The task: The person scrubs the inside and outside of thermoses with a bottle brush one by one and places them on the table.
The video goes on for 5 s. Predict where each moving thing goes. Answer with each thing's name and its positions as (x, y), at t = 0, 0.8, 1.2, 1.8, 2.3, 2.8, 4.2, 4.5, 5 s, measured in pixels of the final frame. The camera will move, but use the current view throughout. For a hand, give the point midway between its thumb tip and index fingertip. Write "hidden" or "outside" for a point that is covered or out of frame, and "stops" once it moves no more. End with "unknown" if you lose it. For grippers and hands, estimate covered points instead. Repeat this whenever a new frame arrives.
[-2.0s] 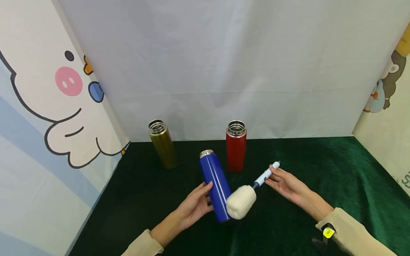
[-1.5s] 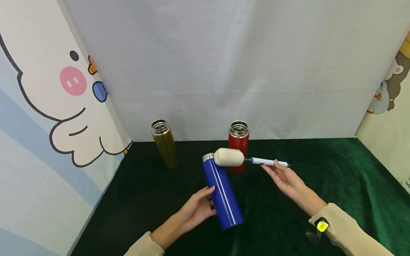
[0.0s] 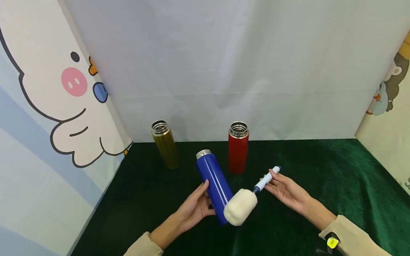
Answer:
blue thermos: (215, 186) (220, 191) (213, 182) (220, 194) (219, 189) (213, 185) (215, 188) (222, 191) (218, 191)
bottle brush with white sponge head: (256, 189) (249, 170) (261, 190) (247, 167) (250, 170) (258, 191) (257, 188) (250, 166) (251, 176)
left hand: (208, 175) (210, 177) (205, 172) (213, 181) (209, 177) (206, 175) (210, 179) (214, 184) (211, 181)
right hand: (265, 168) (264, 162) (268, 168) (263, 159) (264, 164) (265, 170) (263, 168) (264, 161) (263, 164)

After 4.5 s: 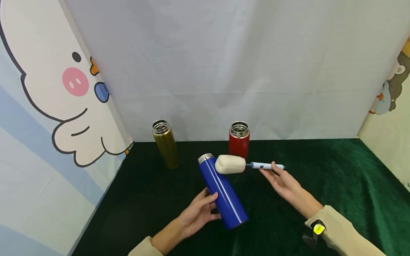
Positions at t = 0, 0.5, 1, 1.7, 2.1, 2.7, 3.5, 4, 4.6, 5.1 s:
blue thermos: (223, 191) (218, 191) (218, 189) (219, 192) (216, 188) (225, 196) (215, 187) (221, 198) (213, 185) (213, 182)
bottle brush with white sponge head: (250, 166) (252, 176) (259, 189) (253, 175) (260, 192) (250, 160) (258, 185) (250, 160) (263, 186) (262, 194)
left hand: (215, 184) (212, 181) (212, 180) (213, 182) (208, 179) (216, 185) (210, 181) (215, 188) (209, 179) (204, 174)
right hand: (266, 161) (264, 164) (263, 167) (265, 165) (265, 170) (263, 161) (266, 168) (265, 159) (269, 169) (269, 169)

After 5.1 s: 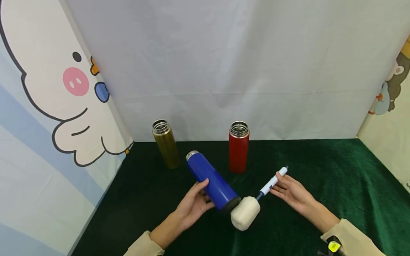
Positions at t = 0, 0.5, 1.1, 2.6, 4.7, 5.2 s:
blue thermos: (213, 181) (210, 180) (205, 176) (194, 152) (198, 144) (198, 144)
red thermos: (238, 148) (238, 148) (238, 148) (238, 148) (228, 167) (229, 186)
bottle brush with white sponge head: (261, 194) (257, 196) (259, 195) (273, 186) hidden (285, 153)
left hand: (204, 173) (202, 172) (198, 171) (191, 150) (222, 164) (223, 181)
right hand: (269, 169) (266, 172) (270, 175) (286, 171) unknown

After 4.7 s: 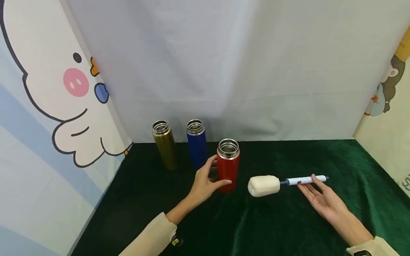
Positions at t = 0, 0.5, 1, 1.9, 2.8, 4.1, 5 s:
red thermos: (227, 167) (229, 186) (227, 188) (227, 186) (224, 183) (230, 188) (221, 183)
bottle brush with white sponge head: hidden (284, 153) (273, 125) (227, 155) (249, 164) (254, 173) (265, 154)
left hand: (222, 164) (223, 181) (221, 181) (225, 184) (213, 184) (216, 188) (211, 185)

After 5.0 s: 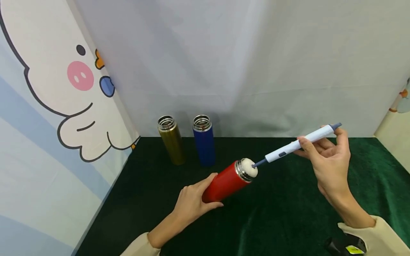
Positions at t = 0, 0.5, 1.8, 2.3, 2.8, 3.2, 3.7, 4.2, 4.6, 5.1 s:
bottle brush with white sponge head: (276, 154) hidden (261, 171) (266, 169) (289, 158) (294, 156) (278, 162) (273, 167) (260, 174) (272, 166)

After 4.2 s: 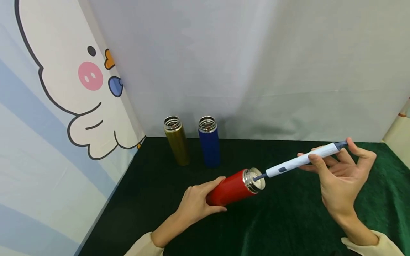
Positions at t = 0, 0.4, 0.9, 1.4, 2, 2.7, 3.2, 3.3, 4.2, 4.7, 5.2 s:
bottle brush with white sponge head: (278, 170) (265, 177) (277, 169) (300, 161) (305, 156) (330, 145) (317, 157) (317, 159) (310, 148) (322, 161) (320, 168)
right hand: (318, 147) (287, 162) (314, 147) (347, 133) (348, 132) (367, 125) (345, 136) (345, 137) (344, 134) (350, 140) (350, 143)

